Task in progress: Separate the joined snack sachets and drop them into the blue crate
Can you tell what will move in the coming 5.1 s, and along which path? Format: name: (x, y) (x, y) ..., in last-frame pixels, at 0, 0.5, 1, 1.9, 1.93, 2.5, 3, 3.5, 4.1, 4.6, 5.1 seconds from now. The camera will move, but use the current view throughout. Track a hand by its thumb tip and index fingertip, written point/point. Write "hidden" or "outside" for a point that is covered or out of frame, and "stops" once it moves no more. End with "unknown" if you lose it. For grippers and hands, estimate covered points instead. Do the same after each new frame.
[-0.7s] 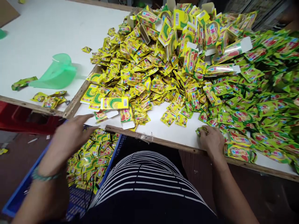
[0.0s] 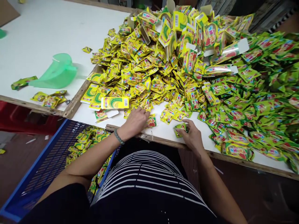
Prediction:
yellow-green snack carton: (149, 121) (155, 124) (154, 123) (153, 123) (153, 123) (154, 125) (154, 126) (155, 127) (154, 120) (157, 123) (157, 126)
green snack sachet: (180, 129) (168, 117) (165, 118) (166, 116) (166, 116) (163, 114) (165, 117) hidden hidden hidden hidden
left hand: (147, 123)/(148, 117) (160, 122)/(158, 120) (159, 120)/(156, 119) (157, 121)/(158, 115) (157, 121)/(158, 115) (162, 121)/(163, 112) (163, 125)/(165, 115) (164, 124)/(164, 115) (159, 112)/(155, 107) (161, 116)/(155, 109) (162, 121)/(161, 112)
right hand: (176, 126)/(182, 122) (170, 115)/(172, 112) (167, 110)/(164, 108) (166, 113)/(165, 112) (167, 113)/(165, 112) (164, 112)/(168, 109) (165, 117)/(172, 115) (163, 118)/(162, 123) (160, 112)/(158, 116) (161, 116)/(159, 115) (164, 118)/(163, 116)

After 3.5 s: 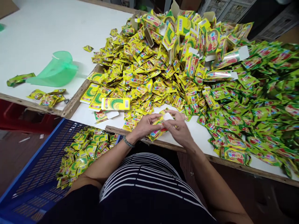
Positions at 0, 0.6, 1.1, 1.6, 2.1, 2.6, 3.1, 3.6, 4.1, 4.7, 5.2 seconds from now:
yellow-green snack carton: (158, 131) (156, 124) (158, 126) (160, 130) (158, 132) hidden hidden hidden hidden hidden hidden
yellow snack sachet: hidden hidden hidden hidden hidden (179, 121) (168, 122) (177, 123) (174, 123) (179, 118) (175, 126)
left hand: (167, 128)/(166, 118) (163, 116)/(158, 110) (164, 120)/(158, 112) (164, 125)/(163, 115) (164, 123)/(162, 115) (100, 132)/(96, 126) (140, 122)/(136, 114) (148, 120)/(150, 116) (158, 120)/(159, 118) (165, 120)/(168, 121) (159, 120)/(158, 115)
right hand: (166, 122)/(164, 127) (163, 116)/(161, 119) (164, 119)/(162, 118) (166, 122)/(166, 120) (166, 126)/(163, 121) (177, 114)/(174, 113) (168, 125)/(171, 118) (176, 123)/(179, 120) (174, 124)/(175, 120) (183, 116)/(180, 111) (193, 121)/(199, 116)

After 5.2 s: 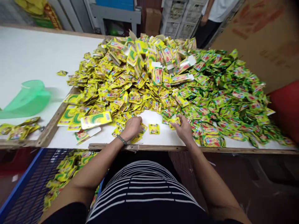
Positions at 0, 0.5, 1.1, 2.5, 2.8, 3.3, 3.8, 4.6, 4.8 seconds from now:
yellow snack sachet: (174, 121) (174, 118) (172, 118) (141, 133) (158, 122) (156, 120) (156, 125) (148, 125) (147, 125)
yellow-green snack carton: (96, 119) (96, 119) (96, 119) (97, 123) (105, 129) (135, 135) (141, 134) (144, 137) (144, 138)
left hand: (142, 128)/(141, 123) (145, 119)/(143, 118) (155, 111)/(155, 114) (102, 125)/(93, 109) (107, 132)/(104, 115) (128, 129)/(138, 127) (145, 128)/(143, 123) (150, 136)/(146, 131) (150, 135)/(146, 130)
right hand: (171, 121)/(175, 115) (171, 116)/(176, 109) (169, 115)/(171, 115) (139, 134)/(141, 134) (151, 123)/(154, 122) (151, 120)/(152, 118) (152, 124)/(152, 121) (148, 126)/(149, 126) (147, 126)/(145, 124)

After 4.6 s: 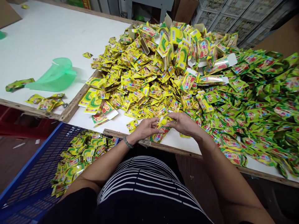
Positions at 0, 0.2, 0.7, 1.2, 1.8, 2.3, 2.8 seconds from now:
left hand: (166, 133)/(161, 128) (166, 133)/(161, 127) (167, 131)/(162, 127) (159, 124)/(154, 115) (157, 127)/(157, 122) (162, 128)/(159, 123) (165, 129)/(158, 118)
right hand: (164, 123)/(165, 123) (164, 122)/(162, 120) (166, 122)/(164, 120) (160, 123)/(158, 114) (166, 124)/(164, 121) (166, 129)/(166, 125) unknown

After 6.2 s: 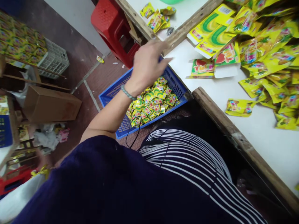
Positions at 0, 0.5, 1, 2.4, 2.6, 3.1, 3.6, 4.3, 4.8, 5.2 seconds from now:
yellow-green snack carton: hidden hidden hidden hidden hidden hidden (232, 64) outside outside outside
left hand: (171, 61)/(170, 53) (243, 105)/(243, 105) outside/(289, 105) outside (231, 26)/(212, 14) outside (229, 73)/(232, 67) outside outside outside

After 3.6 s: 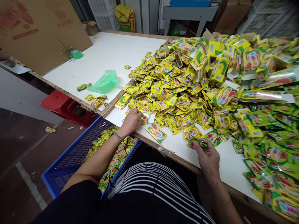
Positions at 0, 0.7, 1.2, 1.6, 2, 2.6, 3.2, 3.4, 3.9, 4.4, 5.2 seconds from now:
green snack sachet: (198, 144) (201, 139) (204, 135) (199, 131) (200, 136) (196, 136) (192, 133) (189, 131) (190, 134) (186, 134) hidden
yellow-green snack carton: (142, 118) (182, 130) (182, 139) (182, 141) (183, 142) (183, 142) (181, 142) (179, 141) stops
left hand: (143, 122)/(143, 119) (190, 129)/(185, 136) (190, 140)/(189, 137) (192, 145)/(190, 138) (194, 142)/(191, 141) (195, 147)/(193, 143) (192, 145)/(190, 140) (191, 144)/(188, 139) (191, 146)/(187, 142) (190, 142)/(188, 139) (182, 141)/(176, 129)
right hand: (194, 142)/(196, 140) (195, 138)/(199, 135) (198, 133)/(196, 127) (196, 131)/(197, 120) (197, 137)/(197, 123) (195, 139)/(187, 125) (192, 137)/(192, 127) (191, 135)/(189, 127) (192, 139)/(193, 136) (188, 132)/(185, 136) (185, 139)/(183, 136)

